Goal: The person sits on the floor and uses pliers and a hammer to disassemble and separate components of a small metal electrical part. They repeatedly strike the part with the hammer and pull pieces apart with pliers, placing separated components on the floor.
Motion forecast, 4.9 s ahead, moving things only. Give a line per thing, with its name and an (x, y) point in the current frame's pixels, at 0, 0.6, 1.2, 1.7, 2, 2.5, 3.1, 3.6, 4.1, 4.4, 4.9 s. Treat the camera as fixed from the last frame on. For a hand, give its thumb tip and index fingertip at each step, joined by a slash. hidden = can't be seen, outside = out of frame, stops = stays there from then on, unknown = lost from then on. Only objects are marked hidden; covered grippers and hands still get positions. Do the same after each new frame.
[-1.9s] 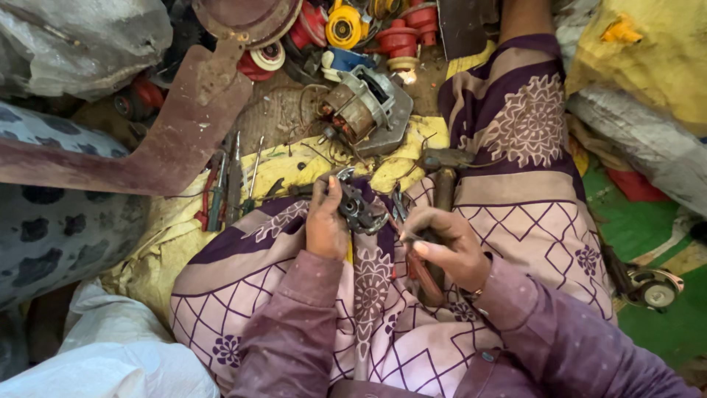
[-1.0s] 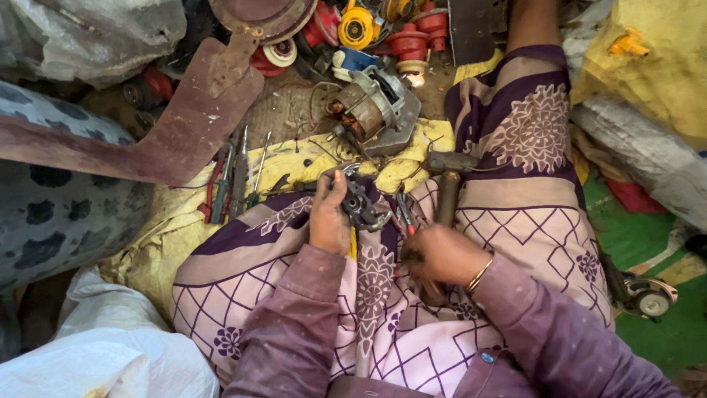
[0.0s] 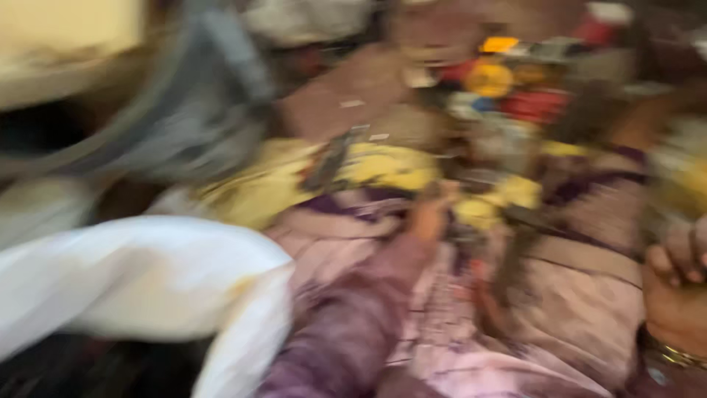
silver metal motor bracket: hidden (462, 217) (483, 203) (465, 200) (473, 207) (471, 199) (472, 202) (466, 198) (476, 206) (476, 214) (478, 199)
black plastic piece: hidden (454, 213) (483, 207) (464, 198) (471, 205) (479, 210) (485, 213) (480, 210) (491, 217) (491, 220) (481, 211)
left hand: (455, 195)/(456, 186) (456, 184)/(458, 185) (458, 183)/(460, 170) (451, 177)/(457, 159) (471, 189)/(471, 161) (473, 199)/(470, 173) (473, 204)/(469, 174) (469, 199)/(465, 172) (499, 221)/(495, 188) (505, 226)/(502, 190) (486, 202)/(471, 177)
right hand: (683, 185)/(699, 178) outside (510, 232)/(525, 215) (483, 233)/(473, 229) (484, 236)/(473, 227) (485, 232)/(476, 225) (494, 230)/(481, 218) (493, 230)/(481, 213) (486, 236)/(485, 214) (487, 236)/(485, 217) (496, 227)/(497, 214)

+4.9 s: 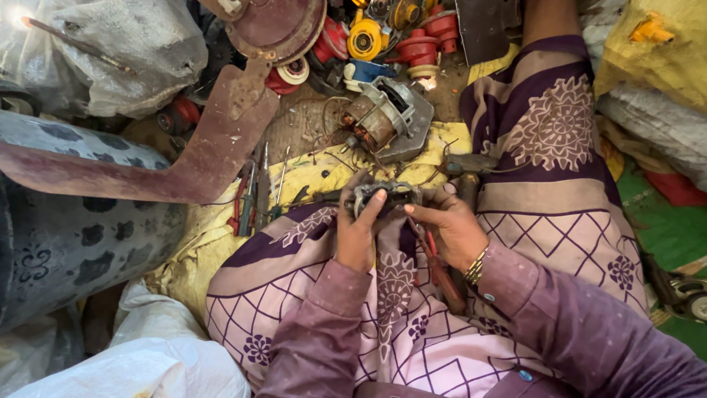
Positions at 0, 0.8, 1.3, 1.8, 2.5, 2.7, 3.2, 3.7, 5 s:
silver metal motor bracket: (380, 192) (376, 189) (387, 190) (389, 195) (401, 181) (398, 184) (391, 200) (390, 192) (481, 123)
left hand: (380, 196)/(364, 173) (380, 206)/(355, 183) (385, 207)/(358, 178) (392, 209)/(388, 205) (374, 194)/(386, 189) (380, 196)/(389, 186) (382, 199)/(384, 204) (369, 198)/(376, 185) (418, 189)/(406, 183)
right hand: (412, 209)/(411, 194) (403, 220)/(408, 200) (404, 217)/(404, 189) (395, 228)/(411, 192) (400, 219)/(421, 187) (398, 220)/(418, 186) (393, 232)/(406, 189) (400, 222)/(397, 196) (487, 140)/(481, 132)

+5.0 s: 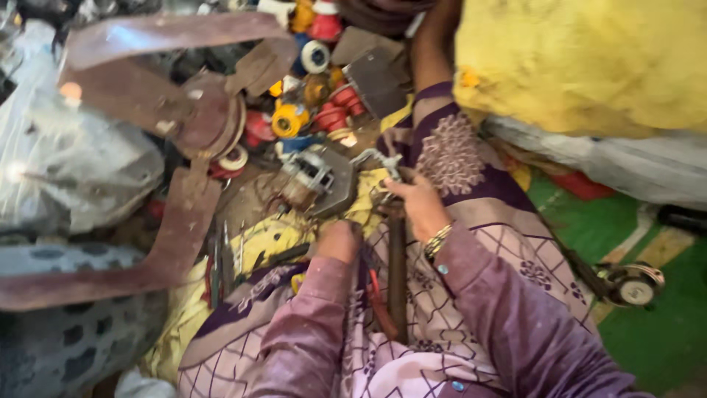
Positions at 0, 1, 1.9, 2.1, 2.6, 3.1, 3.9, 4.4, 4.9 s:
silver metal motor bracket: (381, 166) (407, 154) (391, 164) (386, 170) (379, 182) (336, 221) (331, 237) (339, 239) (306, 241)
black plastic piece: hidden hidden (227, 384) (257, 387) (330, 392) hidden hidden hidden hidden
left hand: (364, 229)/(355, 227) (342, 187)/(323, 176) (235, 378)/(232, 368) (267, 390)/(273, 359) outside/(328, 390) (258, 241)/(272, 240) (264, 242)/(283, 241) (267, 243)/(284, 242) (273, 244)/(280, 230)
right hand: (389, 179)/(385, 172) (406, 172)/(404, 166) (400, 177)/(396, 176) (399, 183)/(393, 182) (389, 194)/(385, 191) (351, 241)/(347, 215) (347, 230)/(332, 238) (351, 231)/(340, 236) (330, 262)/(323, 230)

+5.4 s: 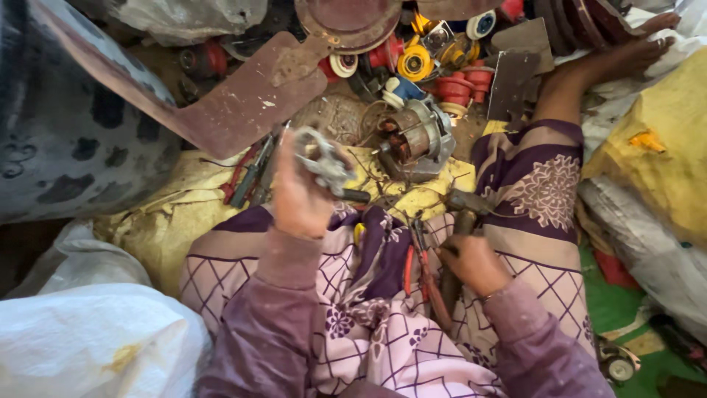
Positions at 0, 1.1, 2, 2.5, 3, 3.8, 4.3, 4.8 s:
silver metal motor bracket: (320, 161) (270, 150) (257, 142) (244, 135) (272, 143) (379, 206) (390, 208) (402, 213)
orange-handled pliers: hidden hidden hidden (375, 176) (408, 248) (434, 296) (417, 295) (424, 289)
left hand: (287, 136)/(321, 132) (228, 138)/(248, 129) (219, 129)/(243, 120) (230, 124)/(222, 118) (246, 124)/(256, 125) (387, 175)/(398, 183) (389, 182)/(404, 191) (409, 194)/(415, 206)
right hand: (440, 248)/(445, 244) (365, 204)/(362, 200) (364, 216)/(364, 202) (381, 187)/(385, 182) (394, 276)/(381, 275) (449, 325)/(420, 301) (436, 317)/(400, 314) (435, 309)/(424, 311)

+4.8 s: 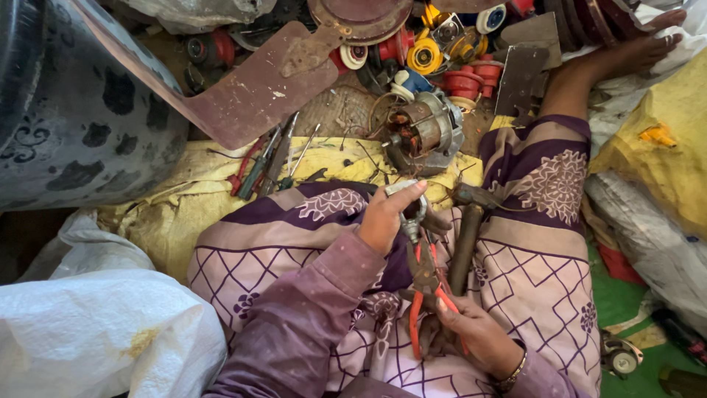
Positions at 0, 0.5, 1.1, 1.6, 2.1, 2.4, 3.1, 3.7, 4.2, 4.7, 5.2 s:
silver metal motor bracket: (410, 208) (411, 208) (411, 209) (417, 213) (414, 211) (398, 195) (412, 206) (435, 213) (445, 222) (449, 229) (453, 229)
orange-handled pliers: (426, 284) (428, 283) (428, 285) (435, 288) (437, 290) (432, 287) (434, 283) (447, 278) (444, 271) (446, 270) (451, 273)
left hand: (417, 188)/(423, 200) (419, 187)/(423, 203) (422, 186)/(425, 206) (431, 194)/(432, 215) (426, 193)/(430, 212) (403, 172)/(411, 189) (408, 186)/(431, 194) (443, 216)/(444, 196) (460, 230)/(454, 206) (465, 238)/(458, 210) (475, 246)/(468, 209)
right hand: (438, 303)/(426, 306) (439, 306)/(433, 314) (448, 312)/(428, 309) (454, 295)/(426, 319) (449, 305)/(432, 314) (438, 310)/(424, 302) (443, 304)/(413, 289) (439, 271)/(418, 271) (441, 268)/(424, 269) (448, 271)/(428, 267) (452, 266)/(436, 268)

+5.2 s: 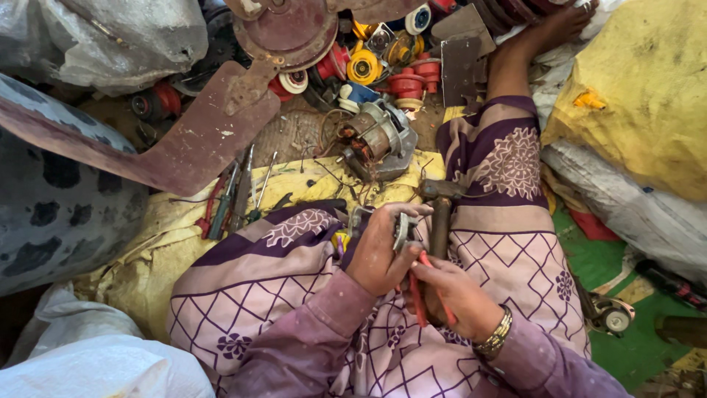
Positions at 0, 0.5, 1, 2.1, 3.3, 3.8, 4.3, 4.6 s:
silver metal motor bracket: (403, 231) (398, 240) (395, 234) (405, 222) (411, 226) (420, 226) (422, 229) (392, 248)
orange-handled pliers: (421, 271) (418, 270) (419, 266) (445, 241) (447, 242) (451, 243) (450, 244) (432, 252)
left hand: (425, 244)/(416, 208) (430, 254)/(389, 212) (417, 237)/(387, 223) (382, 199)/(372, 181) (359, 196)/(349, 168) (410, 244)/(386, 185) (408, 274)/(426, 209) (337, 168)/(317, 158)
right hand: (420, 264)/(406, 269) (410, 274)/(406, 278) (409, 280)/(408, 280) (433, 253)/(435, 243) (433, 256)/(434, 243) (433, 254)/(434, 251) (433, 253)/(437, 252) (425, 264)/(425, 246)

